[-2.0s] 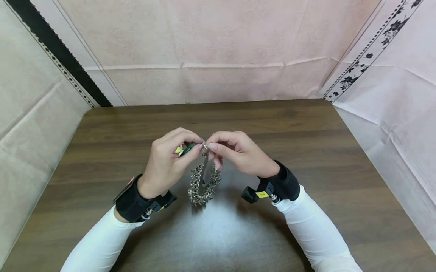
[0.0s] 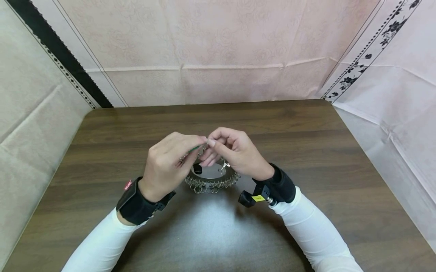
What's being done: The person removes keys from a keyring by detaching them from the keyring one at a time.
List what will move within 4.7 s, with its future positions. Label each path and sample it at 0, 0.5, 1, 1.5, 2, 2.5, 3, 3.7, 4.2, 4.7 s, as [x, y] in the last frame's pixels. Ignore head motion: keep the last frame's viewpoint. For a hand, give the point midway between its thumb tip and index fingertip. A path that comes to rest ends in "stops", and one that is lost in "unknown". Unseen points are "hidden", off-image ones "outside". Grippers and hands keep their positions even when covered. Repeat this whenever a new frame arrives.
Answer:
green key tag: [193, 149] [193, 148] [186, 153] [181, 152] [184, 150] [183, 147] [189, 148] [194, 151] stops
black key tag: [198, 169] [199, 167] [197, 169] [198, 174] [202, 176] [199, 175] [201, 169] [203, 178] [205, 180] [208, 177]
right hand: [205, 146] [205, 145] [203, 139] [206, 149] [209, 147] [210, 144] [211, 141] [207, 148] [211, 145] [213, 141]

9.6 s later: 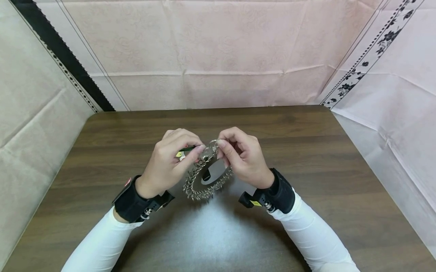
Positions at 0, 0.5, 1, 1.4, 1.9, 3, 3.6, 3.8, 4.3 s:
large metal keyring disc with many small rings: [208, 176] [208, 175] [210, 173] [211, 173] [213, 173] [217, 174] [216, 174] [216, 175] [217, 171]
green key tag: hidden hidden [184, 147] [182, 146] [181, 153] [180, 158] stops
left hand: [202, 148] [190, 138] [184, 135] [179, 135] [177, 143] [190, 149] [210, 163] [209, 165] [203, 159]
right hand: [216, 144] [214, 144] [216, 143] [217, 142] [220, 140] [226, 136] [223, 136] [223, 137] [227, 134]

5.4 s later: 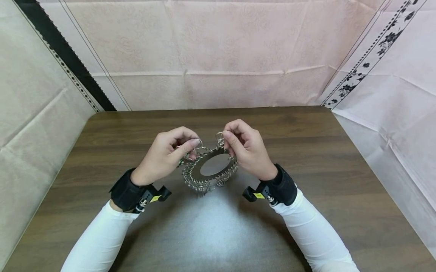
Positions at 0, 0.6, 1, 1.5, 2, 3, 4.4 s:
large metal keyring disc with many small rings: [211, 168] [207, 170] [207, 172] [206, 173] [206, 175] [205, 176] [202, 177]
left hand: [197, 144] [200, 146] [202, 147] [202, 148] [204, 150] stops
right hand: [223, 135] [218, 137] [213, 141] [208, 150] [209, 153] [209, 151] [206, 155]

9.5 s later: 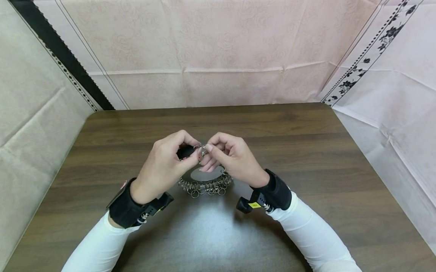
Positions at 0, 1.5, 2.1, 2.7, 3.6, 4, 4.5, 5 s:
left hand: [197, 149] [200, 155] [203, 152] [203, 153] [203, 150] [202, 149] [204, 154] [205, 153]

